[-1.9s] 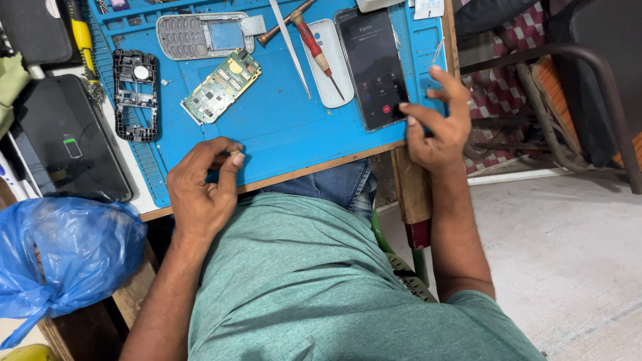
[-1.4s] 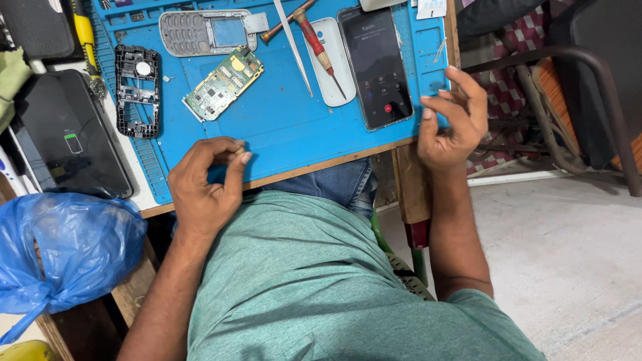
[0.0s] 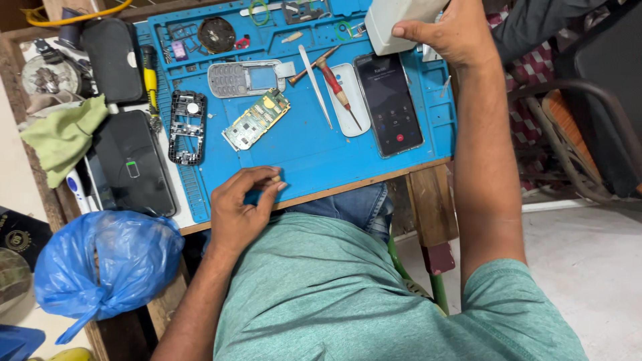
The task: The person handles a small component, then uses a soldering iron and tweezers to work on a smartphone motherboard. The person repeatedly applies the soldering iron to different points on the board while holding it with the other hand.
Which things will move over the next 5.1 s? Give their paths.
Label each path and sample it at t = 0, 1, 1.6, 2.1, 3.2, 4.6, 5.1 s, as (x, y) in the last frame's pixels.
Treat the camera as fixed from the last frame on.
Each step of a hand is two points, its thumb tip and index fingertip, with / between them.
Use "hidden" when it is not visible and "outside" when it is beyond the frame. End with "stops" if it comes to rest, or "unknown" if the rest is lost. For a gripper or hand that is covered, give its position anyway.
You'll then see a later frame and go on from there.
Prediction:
white plastic bottle with black nozzle: (401, 20) outside outside outside (412, 18) stops
small tan component: (276, 179) (278, 182) (276, 180) (275, 179) (265, 166) (274, 175) (273, 176)
left hand: (281, 184)/(275, 172) (284, 189)/(278, 175) (282, 186)/(276, 174) (282, 186)/(277, 172) (266, 174)/(265, 158) (272, 179)/(273, 171) (272, 181)/(271, 169)
right hand: (393, 35)/outside (388, 9)/outside (406, 21)/outside (407, 47)/outside (312, 169)/(310, 141) (272, 190)/(258, 160) (281, 185)/(264, 159)

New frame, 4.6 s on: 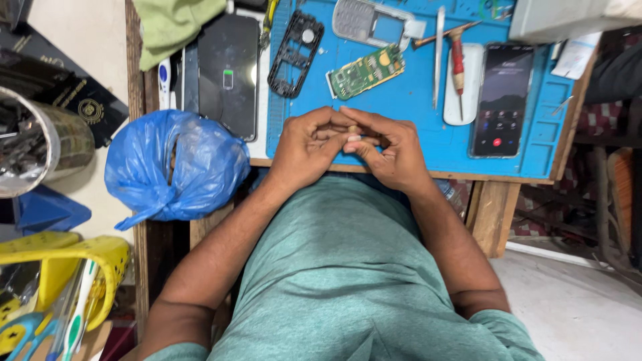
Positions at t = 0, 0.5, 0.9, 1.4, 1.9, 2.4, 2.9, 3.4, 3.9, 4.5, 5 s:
left hand: (350, 134)/(353, 126) (351, 136)/(354, 124) (351, 136)/(353, 127) (348, 135)/(351, 129) (353, 138)/(355, 120) (351, 136)/(353, 127) (350, 135)/(352, 128) (346, 130)/(347, 123) (349, 128)/(352, 121) (354, 129)/(358, 121) (357, 131)/(355, 113)
right hand: (345, 146)/(345, 109) (360, 143)/(351, 110) (347, 147)/(347, 105) (348, 140)/(346, 114) (361, 131)/(353, 111) (352, 145)/(349, 113) (352, 144)/(348, 115) (352, 126)/(346, 107) (355, 126)/(350, 105) (367, 122)/(359, 107) (372, 126)/(368, 109)

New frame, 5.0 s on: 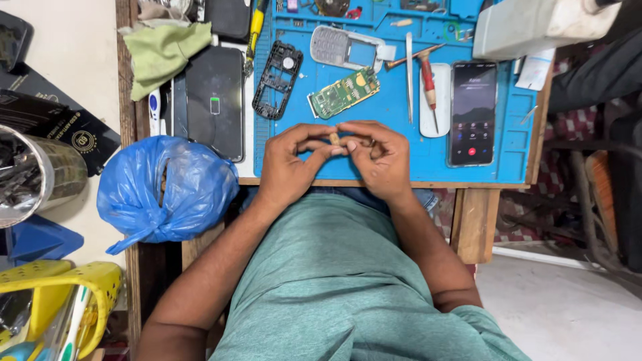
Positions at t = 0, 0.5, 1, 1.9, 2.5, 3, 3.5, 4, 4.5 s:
left hand: (334, 148)/(331, 131) (339, 153)/(335, 140) (337, 154)/(336, 144) (334, 153)/(335, 139) (331, 153)/(332, 138) (327, 151)/(328, 130) (327, 154)/(327, 132) (331, 157)/(331, 140) (333, 151)/(330, 144)
right hand: (349, 142)/(344, 127) (345, 148)/(342, 135) (344, 145)/(341, 136) (343, 147)/(344, 138) (347, 137)/(350, 132) (436, 246)/(435, 244) (391, 270)/(377, 248) (343, 150)/(342, 142) (342, 146)/(343, 139)

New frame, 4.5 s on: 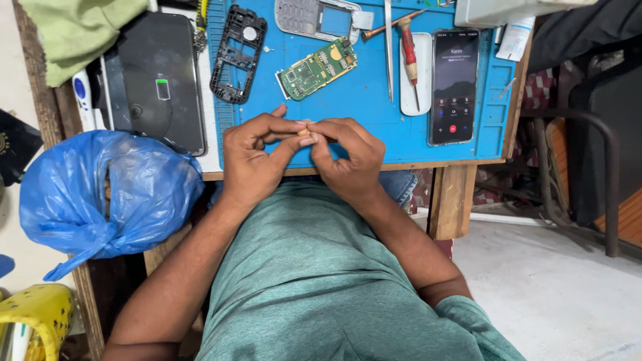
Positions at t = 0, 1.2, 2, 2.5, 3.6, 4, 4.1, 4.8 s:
small tan component: (305, 132) (304, 135) (309, 140) (308, 137) (314, 133) (321, 131) (318, 132) (312, 134)
right hand: (315, 131)/(315, 123) (343, 197)/(344, 190) (314, 136)/(314, 127) (313, 132)/(312, 124) (321, 133)/(320, 121) (325, 134)/(324, 121) (324, 134)/(321, 122) (317, 133)/(320, 125)

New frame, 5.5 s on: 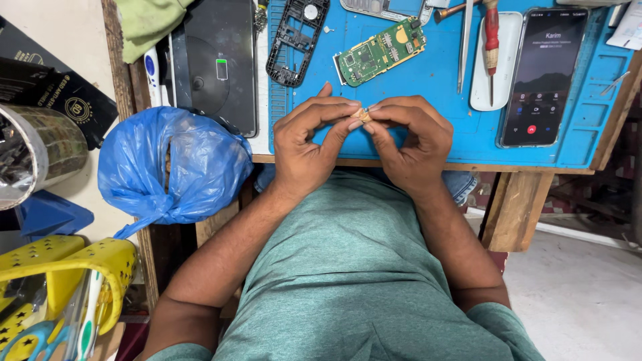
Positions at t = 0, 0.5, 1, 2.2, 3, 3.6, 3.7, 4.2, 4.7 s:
small tan component: (362, 115) (360, 116) (359, 116) (358, 112) (358, 118) (361, 124) (364, 131) stops
left hand: (356, 122)/(355, 109) (355, 123)/(354, 113) (355, 126)/(353, 110) (356, 124)/(354, 105) (354, 126)/(354, 107) (354, 133)/(357, 116) (355, 134)/(362, 117) (366, 143)/(368, 109) (365, 141)/(369, 110)
right hand: (365, 121)/(374, 109) (363, 123)/(370, 116) (365, 125)/(370, 111) (425, 101)/(418, 84) outside (391, 209)/(393, 216) (375, 155)/(378, 148) (374, 135)/(375, 118) (371, 131)/(373, 117)

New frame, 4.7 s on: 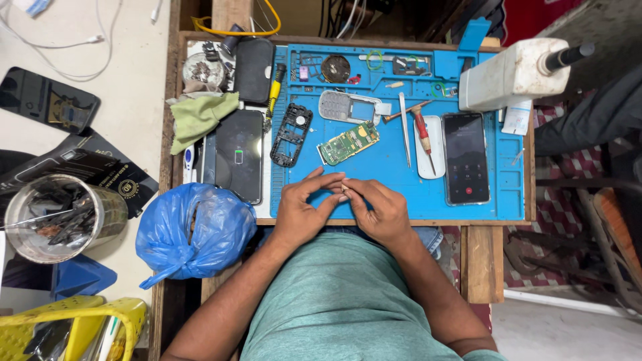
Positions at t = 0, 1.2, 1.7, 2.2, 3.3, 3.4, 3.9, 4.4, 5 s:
small tan component: (343, 189) (343, 184) (339, 186) (340, 186) (390, 179) (414, 178) (468, 269) (480, 258) (502, 240)
left hand: (344, 196)/(344, 174) (339, 189)/(343, 174) (337, 190)/(342, 175) (337, 189)/(339, 173) (335, 203)/(339, 191) (334, 209)/(339, 197) (279, 276)/(279, 276) (281, 309)/(290, 280) (348, 203)/(346, 179)
right hand: (347, 189)/(348, 178) (346, 186)/(348, 179) (350, 185)/(346, 179) (349, 183)/(342, 179) (395, 178)/(393, 168) (416, 184)/(416, 173) (474, 269)/(467, 261) (473, 236)/(476, 231) (500, 242)/(518, 242)

